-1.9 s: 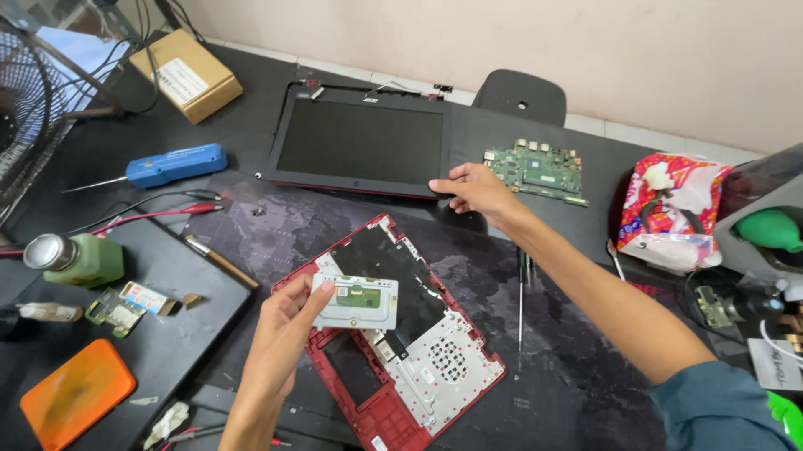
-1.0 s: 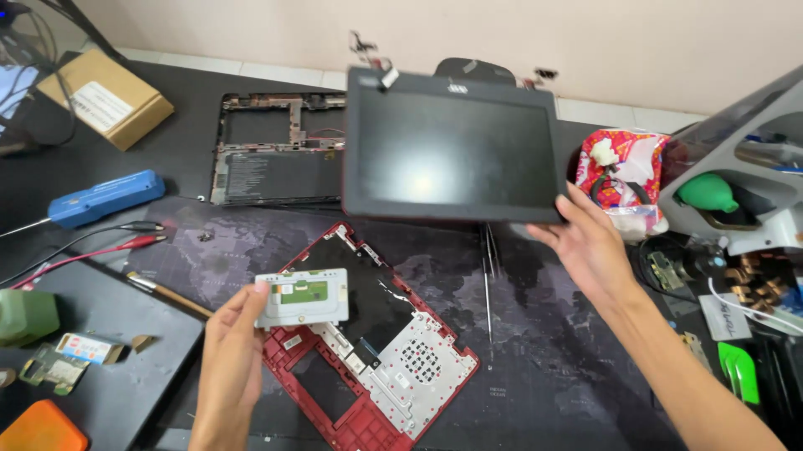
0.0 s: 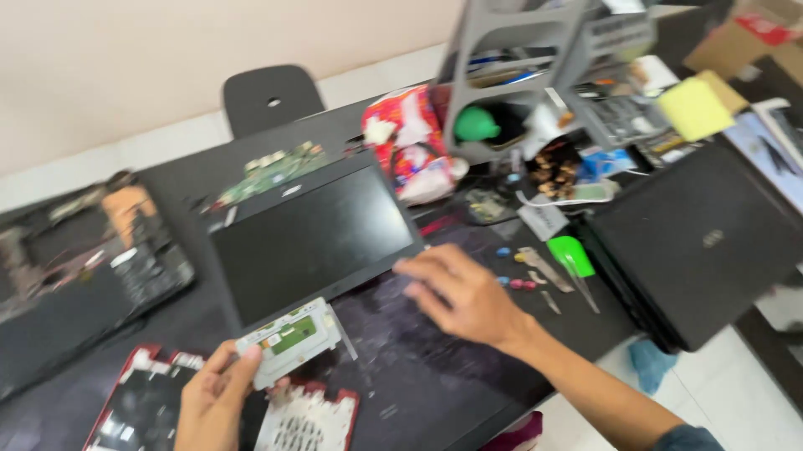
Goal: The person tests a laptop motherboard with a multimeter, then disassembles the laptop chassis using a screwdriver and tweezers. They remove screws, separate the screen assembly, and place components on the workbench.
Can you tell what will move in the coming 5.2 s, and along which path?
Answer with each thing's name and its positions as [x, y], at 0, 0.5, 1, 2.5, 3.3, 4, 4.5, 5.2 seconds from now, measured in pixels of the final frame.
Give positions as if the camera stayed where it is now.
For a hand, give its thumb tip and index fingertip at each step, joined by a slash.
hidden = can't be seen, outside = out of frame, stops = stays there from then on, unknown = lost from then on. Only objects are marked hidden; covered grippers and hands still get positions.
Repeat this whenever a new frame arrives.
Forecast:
silver touchpad module with green board: [289, 341] [427, 268] [421, 258] [405, 276] [408, 285] [405, 286] [380, 291] [206, 309]
dark-handled cutting pliers: [412, 155] [412, 155] [412, 155] [412, 155] [420, 155] [515, 150] [497, 140] hidden
left hand: [252, 351]/[267, 346] [396, 270]/[404, 274] [376, 279]/[376, 256] [375, 283]/[377, 264] [374, 291]/[377, 270] [371, 293]/[374, 273] [348, 298]/[349, 275] [151, 385]/[146, 368]
right hand: [411, 293]/[404, 265] [427, 298]/[419, 243] [417, 289]/[416, 235] [424, 288]/[416, 242] [434, 175]/[443, 175] [524, 163]/[522, 162] [485, 198]/[486, 191] [242, 331]/[210, 283]

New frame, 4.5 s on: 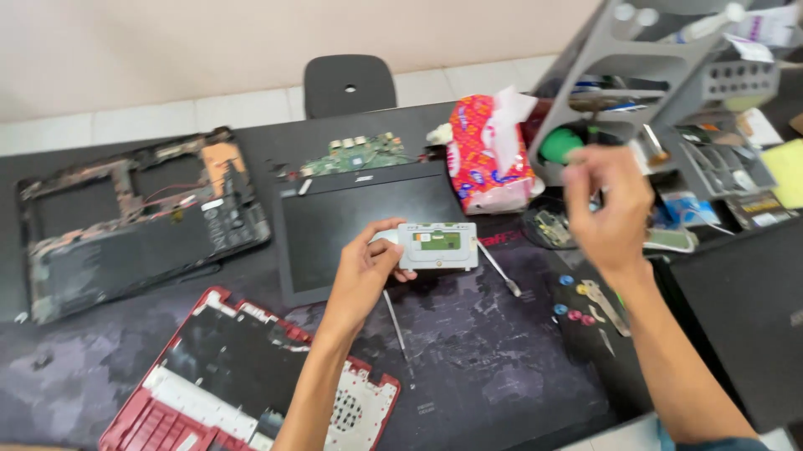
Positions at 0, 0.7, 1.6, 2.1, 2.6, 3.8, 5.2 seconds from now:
silver touchpad module with green board: [437, 246] [271, 227] [156, 156] [160, 186] [158, 195] [158, 195] hidden
red laptop palmrest with keyboard backplate: [245, 382] [245, 382] [245, 382] [245, 382] [257, 405] [65, 262] [132, 296]
left hand: [401, 247]/[405, 224] [213, 287]/[209, 271] [194, 290]/[173, 276] [198, 316]/[175, 295] [211, 341]/[162, 315] outside outside
right hand: [572, 169]/[575, 161] [298, 256]/[274, 205] [174, 174]/[162, 141] [181, 204]/[175, 170] [304, 319]/[296, 295] [285, 235]/[260, 203] [206, 203]/[180, 155]

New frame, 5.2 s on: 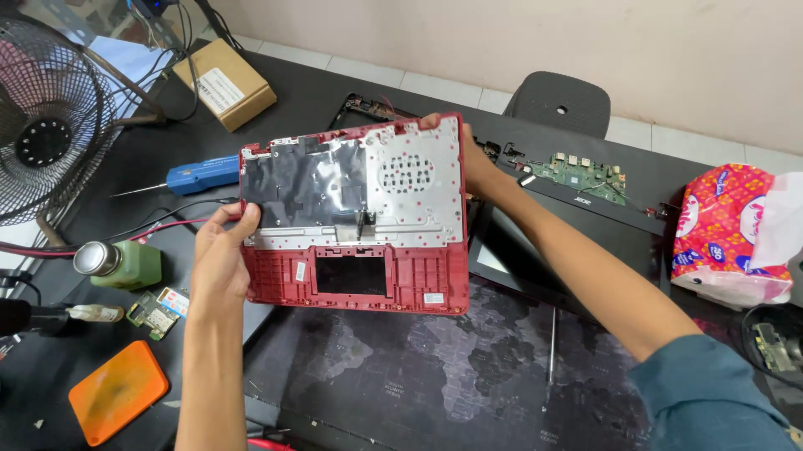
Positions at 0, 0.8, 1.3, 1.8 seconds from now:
red laptop palmrest with keyboard backplate: [355, 215] [399, 172] stops
left hand: [252, 206]/[249, 204] [327, 133]/[318, 124] [435, 228]/[429, 233] [487, 277]/[494, 281]
right hand: [426, 167]/[428, 120] [473, 213]/[478, 185] [544, 222]/[539, 194] [564, 217]/[560, 199]

